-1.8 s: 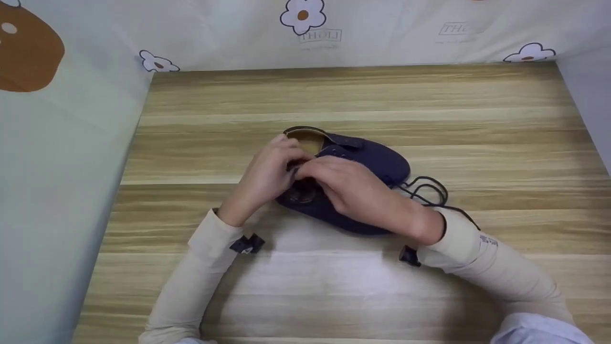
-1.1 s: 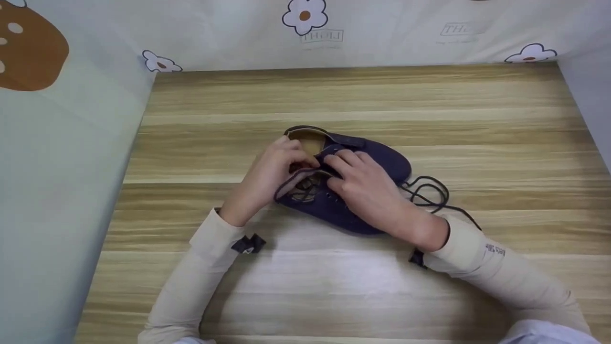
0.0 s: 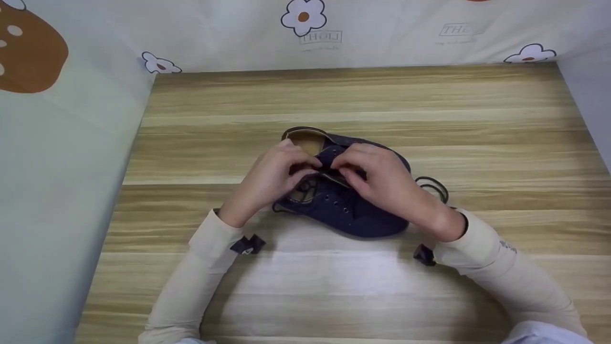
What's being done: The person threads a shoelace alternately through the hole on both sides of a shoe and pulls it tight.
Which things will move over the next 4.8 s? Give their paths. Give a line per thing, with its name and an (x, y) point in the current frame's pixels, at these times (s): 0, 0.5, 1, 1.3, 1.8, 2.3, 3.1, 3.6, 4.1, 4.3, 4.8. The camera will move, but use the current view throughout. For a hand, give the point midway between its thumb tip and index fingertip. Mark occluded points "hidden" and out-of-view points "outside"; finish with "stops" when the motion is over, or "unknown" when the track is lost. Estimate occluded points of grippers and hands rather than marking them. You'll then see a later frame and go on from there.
dark shoelace: (305, 192) (305, 190) (311, 187) (312, 187) (339, 139) (335, 159) (327, 191) (323, 192) (318, 193) (308, 192) (303, 192)
left hand: (314, 171) (314, 171) (320, 173) (320, 172) (320, 192) (321, 200) (317, 198) (315, 198) (312, 197) (310, 195) (299, 186)
right hand: (332, 170) (333, 180) (318, 169) (319, 170) (362, 119) (330, 186) (323, 196) (321, 203) (317, 195) (299, 214) (306, 196)

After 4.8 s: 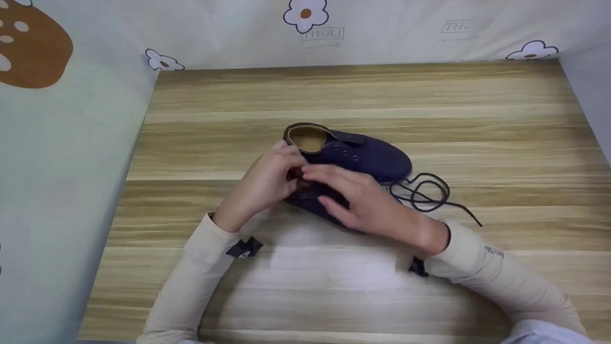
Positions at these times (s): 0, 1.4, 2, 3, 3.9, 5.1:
dark shoelace: (305, 186) (309, 187) (302, 205) (308, 166) (311, 181) (325, 169)
right hand: (309, 190) (313, 169) (310, 190) (314, 148) (317, 174) (330, 150)

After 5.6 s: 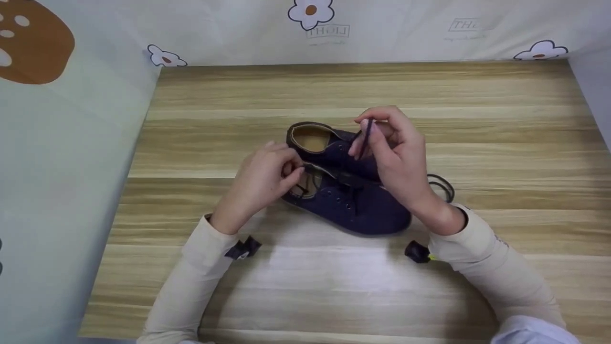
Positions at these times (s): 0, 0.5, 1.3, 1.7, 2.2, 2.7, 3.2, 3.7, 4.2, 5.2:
dark shoelace: (361, 151) (382, 154) (362, 154) (334, 165) (331, 165) (333, 163) (329, 154) (331, 166) (323, 218) (324, 222)
left hand: (296, 172) (295, 171) (302, 167) (305, 169) (305, 171) (310, 194) (303, 195) (308, 186) (327, 177) (327, 174)
right hand: (357, 125) (346, 127) (330, 155) (336, 167) (336, 172) (333, 156) (336, 148) (341, 155) (337, 163) (339, 187)

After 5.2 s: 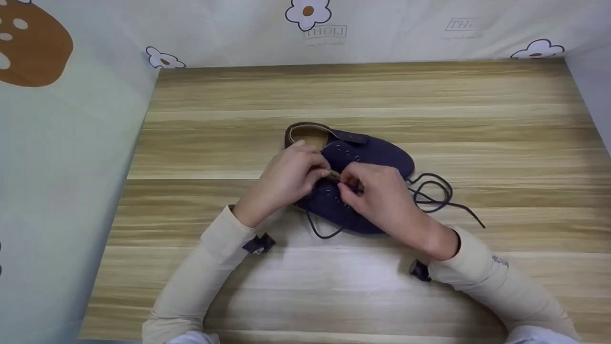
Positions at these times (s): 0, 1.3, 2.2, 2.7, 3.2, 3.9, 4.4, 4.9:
dark shoelace: (323, 222) (321, 221) (321, 222) (341, 168) (331, 172) (339, 166) (336, 172) (354, 153)
right hand: (338, 187) (326, 175) (334, 180) (355, 145) (329, 180) (345, 152) (337, 166) (376, 127)

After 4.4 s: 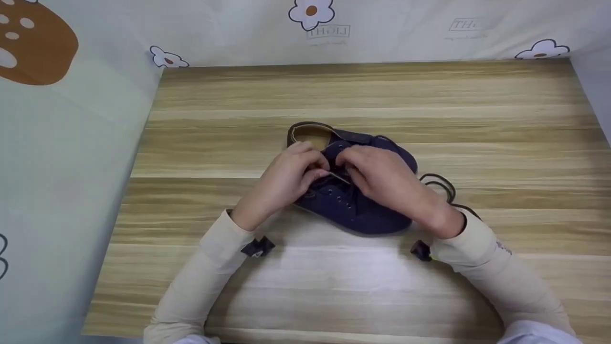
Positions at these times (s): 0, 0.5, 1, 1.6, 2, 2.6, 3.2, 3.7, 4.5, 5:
dark shoelace: (338, 172) (356, 152) (337, 175) (342, 168) (332, 149) (329, 153) (309, 170) (305, 176) (298, 184) (298, 183)
left hand: (325, 173) (324, 174) (321, 194) (316, 185) (316, 154) (301, 151) (295, 149) stops
right hand: (339, 165) (379, 126) (335, 165) (357, 145) (332, 165) (333, 149) (321, 155) (316, 153) (297, 178) (297, 191)

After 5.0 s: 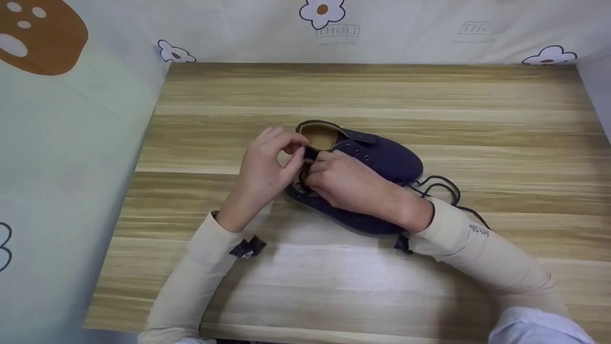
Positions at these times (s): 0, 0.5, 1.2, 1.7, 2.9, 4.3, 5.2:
dark shoelace: (305, 182) (359, 195) stops
dark shoelace: (440, 191) (440, 191) (421, 199) (426, 199) (376, 197) (416, 199) (419, 199)
left hand: (300, 148) (309, 149) (346, 155) (349, 161) (353, 149) (362, 161) (357, 158)
right hand: (305, 189) (358, 155) (394, 183) (392, 171) (369, 198) (369, 158) (367, 155)

